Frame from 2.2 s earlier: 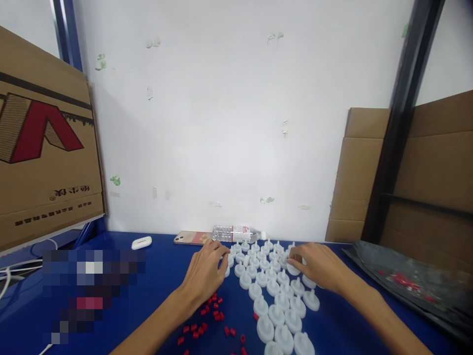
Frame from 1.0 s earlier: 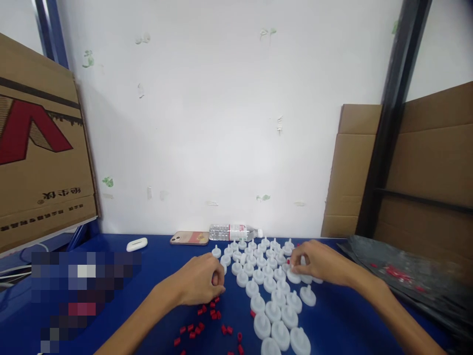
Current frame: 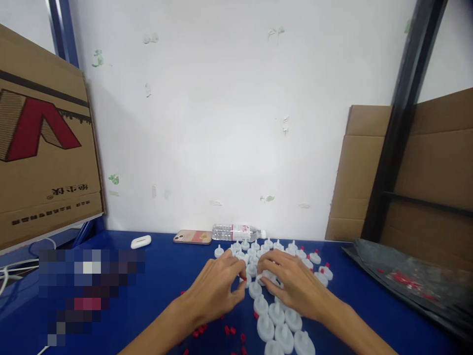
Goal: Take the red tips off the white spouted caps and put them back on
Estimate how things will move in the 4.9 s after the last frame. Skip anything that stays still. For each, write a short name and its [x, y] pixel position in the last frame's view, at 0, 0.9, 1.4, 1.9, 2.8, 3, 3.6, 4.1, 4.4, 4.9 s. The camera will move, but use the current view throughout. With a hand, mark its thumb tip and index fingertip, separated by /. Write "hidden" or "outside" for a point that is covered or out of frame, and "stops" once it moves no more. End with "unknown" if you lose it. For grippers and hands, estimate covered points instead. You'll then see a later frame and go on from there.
white spouted cap: [265, 275] [258, 271] [248, 284] [285, 257] [300, 286] [297, 284] stops
white spouted cap: [312, 300] [312, 300] [312, 300] [312, 300] [312, 300] [312, 300] [312, 300] [292, 263] [264, 273] [259, 274]
small red tip: [243, 279] [255, 283] [266, 267] [276, 252] hidden hidden [297, 276] stops
small red tip: [227, 329] [227, 329] [227, 329] [227, 329] [229, 334] [229, 334] [240, 294] [244, 267] [247, 268] [250, 275]
left hand: [240, 283]/[243, 282] [261, 292]/[257, 262] [264, 311]/[267, 295] [250, 274]/[249, 279] [240, 353]/[235, 334] [240, 352]/[233, 333] [248, 297]/[240, 299] [247, 269]/[248, 270] [251, 271]/[253, 269] [254, 276]/[255, 274]
right hand: [266, 277]/[260, 275] [264, 280]/[256, 281] [264, 290]/[249, 291] [277, 256]/[271, 248] [298, 279]/[299, 277] [295, 277]/[297, 276] [319, 314]/[308, 291] [293, 270]/[291, 262] [267, 279]/[261, 266] [261, 282]/[253, 263]

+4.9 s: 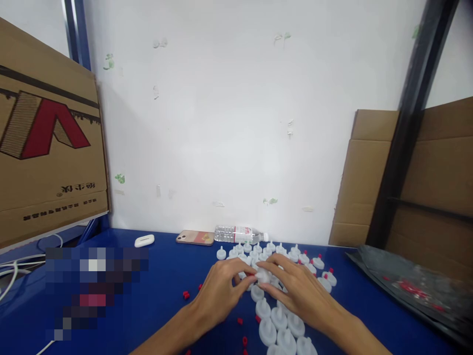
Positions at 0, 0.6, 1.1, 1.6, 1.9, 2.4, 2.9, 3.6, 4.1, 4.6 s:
white spouted cap: [262, 276] [262, 280] [259, 275] [297, 264] [321, 309] [316, 312] stops
white spouted cap: [301, 310] [301, 310] [301, 310] [301, 310] [301, 310] [300, 307] [291, 260] [265, 283] [265, 283] [258, 271]
small red tip: [253, 277] hidden hidden [290, 264] [313, 294] [316, 298] [318, 302] stops
small red tip: [239, 321] [239, 321] [239, 321] [241, 320] [242, 320] [250, 290] [250, 281] [254, 281] [256, 280] [258, 280]
left hand: [257, 278]/[258, 277] [250, 274]/[248, 293] [253, 272]/[249, 291] [249, 334]/[248, 322] [245, 329]/[245, 328] [251, 295]/[251, 297] [252, 285]/[252, 284] [257, 285]/[256, 286] [254, 285]/[256, 287] [263, 281]/[254, 280]
right hand: [265, 285]/[256, 265] [261, 292]/[257, 270] [263, 285]/[253, 272] [286, 269]/[292, 266] [318, 314]/[315, 303] [311, 316]/[297, 297] [292, 253]/[289, 260] [261, 284]/[255, 283] [260, 284]/[255, 282] [267, 278]/[255, 278]

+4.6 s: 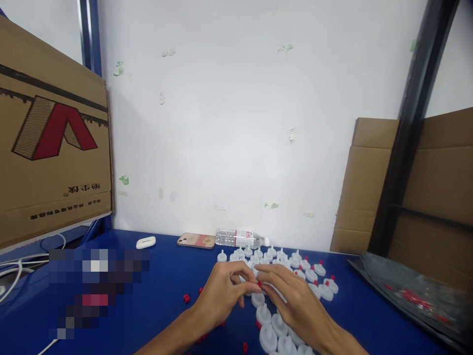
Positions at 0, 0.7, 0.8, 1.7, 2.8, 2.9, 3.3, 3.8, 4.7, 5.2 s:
white spouted cap: [259, 275] [252, 290] [252, 288] [304, 311] [304, 320] stops
white spouted cap: hidden hidden hidden hidden [288, 278] [285, 266] [269, 284] [270, 283] [270, 290] [261, 287]
small red tip: [259, 284] hidden hidden [299, 298] [305, 309] stops
small red tip: hidden hidden hidden hidden [250, 306] [249, 297] [255, 284] [257, 282] [262, 287] hidden
left hand: [264, 286]/[255, 285] [271, 303]/[268, 299] [271, 301]/[267, 300] [249, 299]/[249, 308] [252, 313]/[255, 315] [250, 301]/[252, 302] [254, 288]/[259, 287] [259, 285]/[259, 287] [267, 289]/[263, 289] [274, 300]/[277, 292]
right hand: [268, 283]/[256, 282] [263, 296]/[250, 290] [264, 296]/[251, 288] [304, 313]/[301, 307] [289, 274]/[290, 274] [288, 265]/[286, 265] [269, 289]/[262, 285] [269, 285]/[262, 282] [268, 288]/[261, 286] [272, 296]/[261, 289]

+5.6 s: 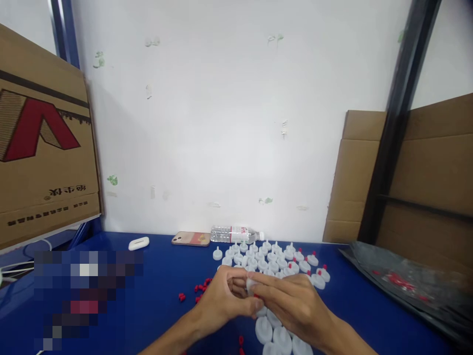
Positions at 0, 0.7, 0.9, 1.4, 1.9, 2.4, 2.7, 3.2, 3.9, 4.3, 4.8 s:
white spouted cap: [251, 287] [280, 278] [283, 281] [286, 292] stops
white spouted cap: hidden hidden hidden hidden [282, 276] [281, 257] [267, 271] [260, 280] [257, 277] [251, 289] [288, 261]
small red tip: hidden [280, 265] [282, 267] [285, 275] [287, 283] stops
small red tip: hidden hidden hidden hidden [243, 349] [243, 329] [246, 277] [251, 279] hidden hidden [281, 255]
left hand: [270, 309]/[265, 301] [245, 286]/[255, 281] [245, 292]/[261, 282] [247, 295]/[248, 301] outside/[249, 346] [254, 335]/[246, 329] [251, 281]/[251, 287] [254, 281]/[252, 280] [260, 286]/[258, 260] [269, 306]/[276, 292] [255, 353]/[252, 343]
right hand: [265, 293]/[253, 288] [277, 266]/[281, 271] [282, 269]/[287, 275] [282, 276]/[286, 281] [285, 272]/[284, 275] [280, 255]/[279, 256] [268, 270]/[262, 270] [260, 279]/[253, 277] [262, 286]/[255, 282] [259, 298]/[252, 295] [282, 252]/[287, 258]

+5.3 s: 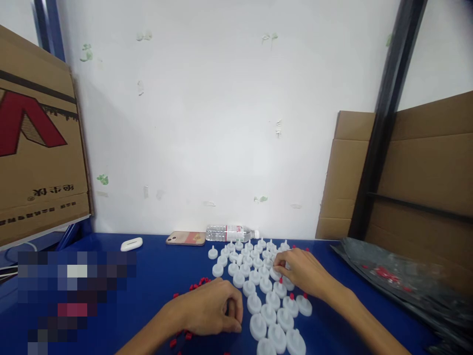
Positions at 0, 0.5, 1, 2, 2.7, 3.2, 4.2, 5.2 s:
white spouted cap: hidden [298, 262] [284, 252] [257, 281] [253, 275] [248, 278] [270, 262] [269, 264]
small red tip: [239, 326] [240, 318] [242, 279] [246, 272] [245, 273] hidden hidden hidden
left hand: [242, 337]/[242, 332] [244, 326]/[244, 321] [242, 284]/[247, 282] [243, 274]/[251, 273] [242, 272]/[246, 280] [242, 273]/[238, 292] outside [247, 289]/[245, 290]
right hand: [278, 267]/[278, 273] [297, 258]/[301, 262] [282, 248]/[280, 252] [255, 284]/[249, 278] [258, 282]/[251, 274] [258, 283]/[250, 285] [269, 255]/[271, 271] [272, 256]/[275, 268]

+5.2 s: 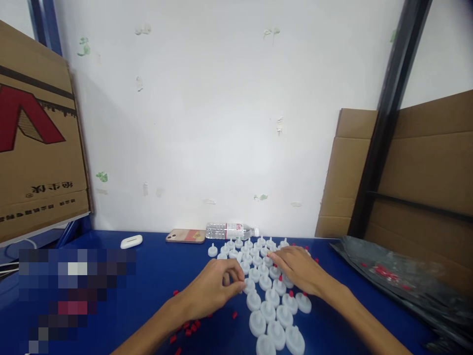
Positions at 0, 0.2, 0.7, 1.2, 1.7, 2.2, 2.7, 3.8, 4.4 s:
white spouted cap: hidden [276, 250] [256, 277] [250, 277] [249, 279] [282, 242] [275, 256] hidden hidden
small red tip: [242, 283] [243, 274] [247, 273] [242, 271] [245, 272] [278, 234] [273, 248] hidden hidden
left hand: [247, 286]/[245, 288] [244, 275]/[245, 278] [248, 273]/[248, 275] [242, 273]/[244, 280] [247, 274]/[242, 292] outside [257, 354]/[249, 349] [241, 270]/[244, 268] [241, 272]/[240, 274]
right hand: [272, 254]/[275, 266] [273, 250]/[271, 253] [250, 287]/[253, 283] [254, 285]/[254, 288] [256, 282]/[253, 295] [278, 242]/[276, 242] [277, 244]/[282, 259] [255, 281]/[251, 275] [254, 284]/[253, 289]

